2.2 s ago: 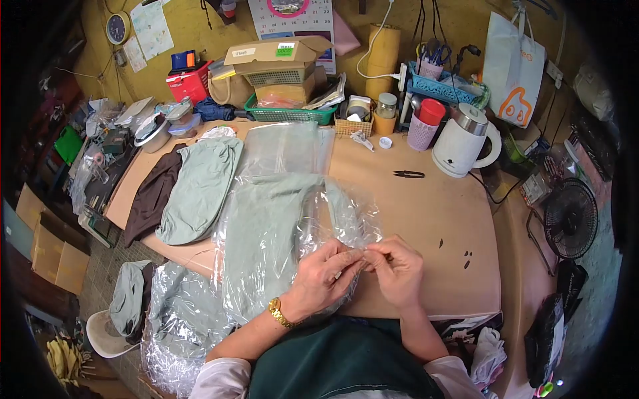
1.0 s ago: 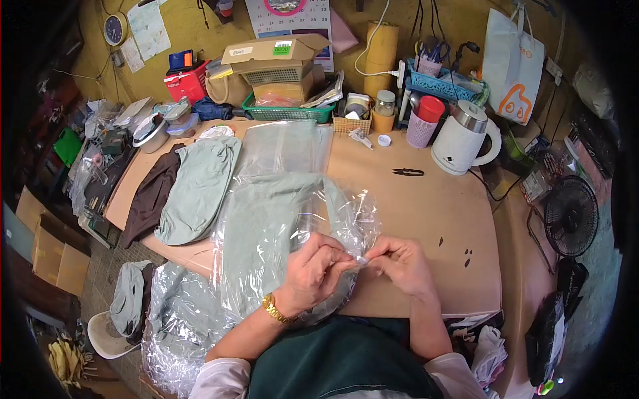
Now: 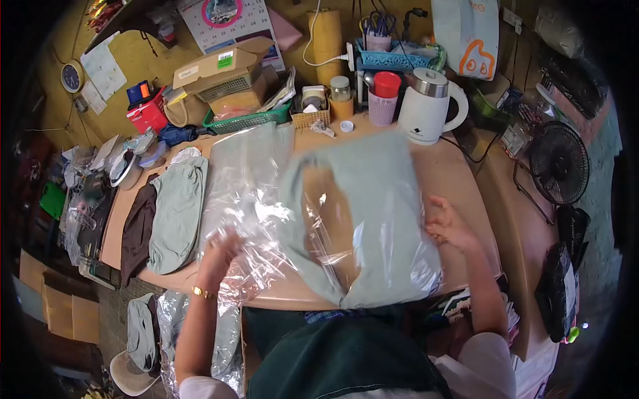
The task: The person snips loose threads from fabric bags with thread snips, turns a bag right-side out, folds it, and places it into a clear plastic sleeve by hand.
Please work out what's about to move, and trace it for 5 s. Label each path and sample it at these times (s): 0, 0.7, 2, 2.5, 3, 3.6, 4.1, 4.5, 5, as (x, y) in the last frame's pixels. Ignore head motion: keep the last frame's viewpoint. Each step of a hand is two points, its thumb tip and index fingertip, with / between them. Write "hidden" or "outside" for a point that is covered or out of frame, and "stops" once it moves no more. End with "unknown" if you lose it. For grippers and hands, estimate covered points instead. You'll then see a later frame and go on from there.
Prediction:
pale green fabric shoulder bag: (374, 219) (353, 226) (353, 226) (353, 226) (353, 226) (353, 226) (351, 231) (162, 306) (185, 344)
clear plastic sleeve: (334, 224) (311, 233) (314, 229) (302, 241) (302, 241) (302, 241) (304, 254) (154, 324) (185, 355)
left hand: (228, 233)/(233, 225) (197, 217)/(198, 223) (226, 252)/(233, 243) (185, 241)/(178, 234) (183, 207)/(169, 193) (253, 238)/(232, 215) (251, 257)/(222, 233) (128, 388)/(123, 377) (181, 386)/(167, 389)
right hand: (428, 218)/(428, 196) (337, 181)/(341, 163) unknown

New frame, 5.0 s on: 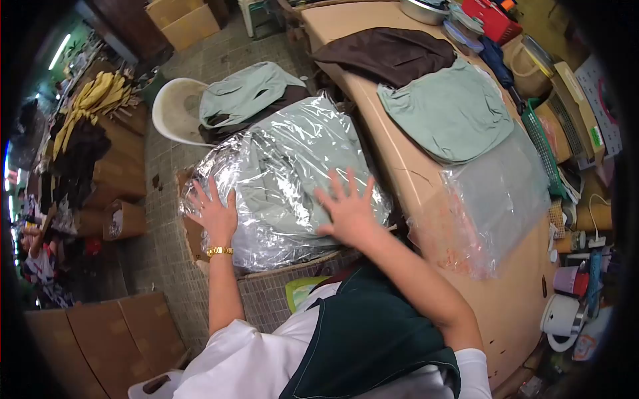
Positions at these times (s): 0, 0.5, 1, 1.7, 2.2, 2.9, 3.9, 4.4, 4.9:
pale green fabric shoulder bag: (300, 175) (326, 178) stops
clear plastic sleeve: (285, 182) (310, 186) stops
black thread snips: (544, 286) (544, 286) (544, 286) (542, 283) (537, 290) (569, 300) (519, 308) (494, 309) (509, 295)
green bag with brown lining out: (424, 95) (424, 95) (424, 95) (424, 95) (439, 96) (495, 156) (484, 285) (484, 283) (492, 301)
left hand: (232, 193)/(210, 176) (262, 152)/(251, 123) (411, 182)/(414, 164) (284, 305)/(280, 297) (441, 149)/(442, 124) (542, 256)/(538, 241) (457, 307)/(474, 290) unknown
right hand: (320, 230)/(318, 189) (326, 265)/(319, 224) (434, 300)/(429, 260) (538, 289)/(545, 285) (542, 296)/(540, 295) (572, 296)/(566, 290) (536, 358)/(541, 349) (495, 314)/(510, 302) (553, 254)/(550, 251)

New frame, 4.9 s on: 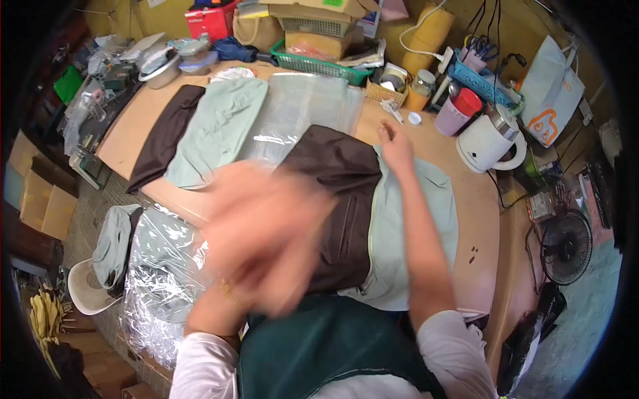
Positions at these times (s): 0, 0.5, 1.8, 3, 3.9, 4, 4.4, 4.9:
black thread snips: (391, 194) (389, 172) (332, 170) (380, 157) stops
green bag with brown lining out: (371, 219) (374, 240) (373, 241) (379, 239) stops
left hand: (330, 230)/(329, 188) (307, 177)/(296, 173) (291, 160)/(305, 163) (257, 137)/(261, 116) (338, 158)/(339, 155) (335, 155)/(338, 153) (248, 130)/(262, 138) (315, 161)/(309, 161)
right hand: (382, 125)/(381, 125) (381, 168)/(380, 175) (338, 185)/(345, 172) (349, 164)/(354, 164) (353, 157)/(365, 163) (353, 158)/(367, 164) (352, 159)/(364, 163) (352, 159)/(359, 163)

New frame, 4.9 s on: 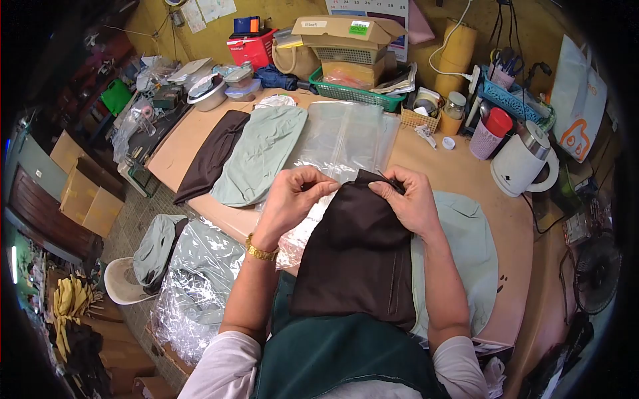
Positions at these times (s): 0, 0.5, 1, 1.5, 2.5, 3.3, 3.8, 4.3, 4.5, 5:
black thread snips: (393, 183) (358, 187) (385, 192) hidden hidden (364, 201) (377, 186) (368, 198) (364, 203) (355, 214)
green bag with brown lining out: (396, 259) (391, 267) (394, 265) (397, 263) (419, 241) (417, 240) (420, 239) (424, 239) (426, 242) (417, 240)
left hand: (336, 187)/(332, 187) (327, 179)/(336, 186) (329, 186)/(333, 198) (348, 234)/(344, 234) (343, 205)/(335, 217) (333, 189)/(338, 201) (324, 187)/(329, 200) (356, 215)/(347, 220) (339, 220)/(330, 230) (336, 210)/(333, 223)
right hand: (371, 186)/(378, 189) (365, 200)/(368, 177) (364, 191)/(376, 180) (390, 222)/(385, 205) (413, 168)/(418, 169) (366, 208)/(371, 195) (366, 198)/(379, 176) (396, 184)/(402, 183) (390, 185)/(399, 180) (354, 219)/(363, 209)

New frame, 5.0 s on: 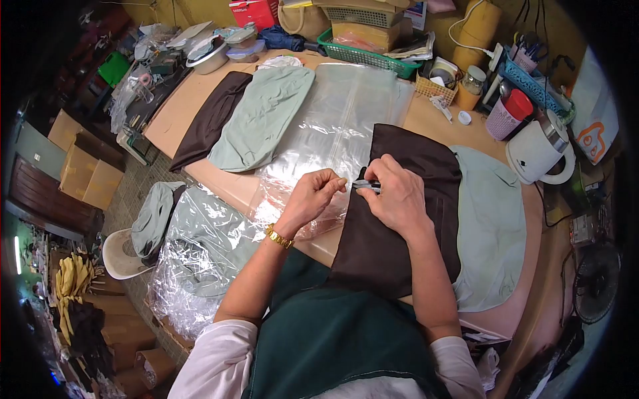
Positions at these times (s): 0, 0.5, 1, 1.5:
black thread snips: (366, 185) (381, 169) hidden hidden
left hand: (344, 178)/(341, 192) (341, 172)/(339, 186) (338, 154)/(340, 159) (320, 152)/(312, 166)
right hand: (364, 190)/(375, 179) (372, 176)/(382, 166) (385, 162)/(400, 144) (401, 159)/(410, 158)

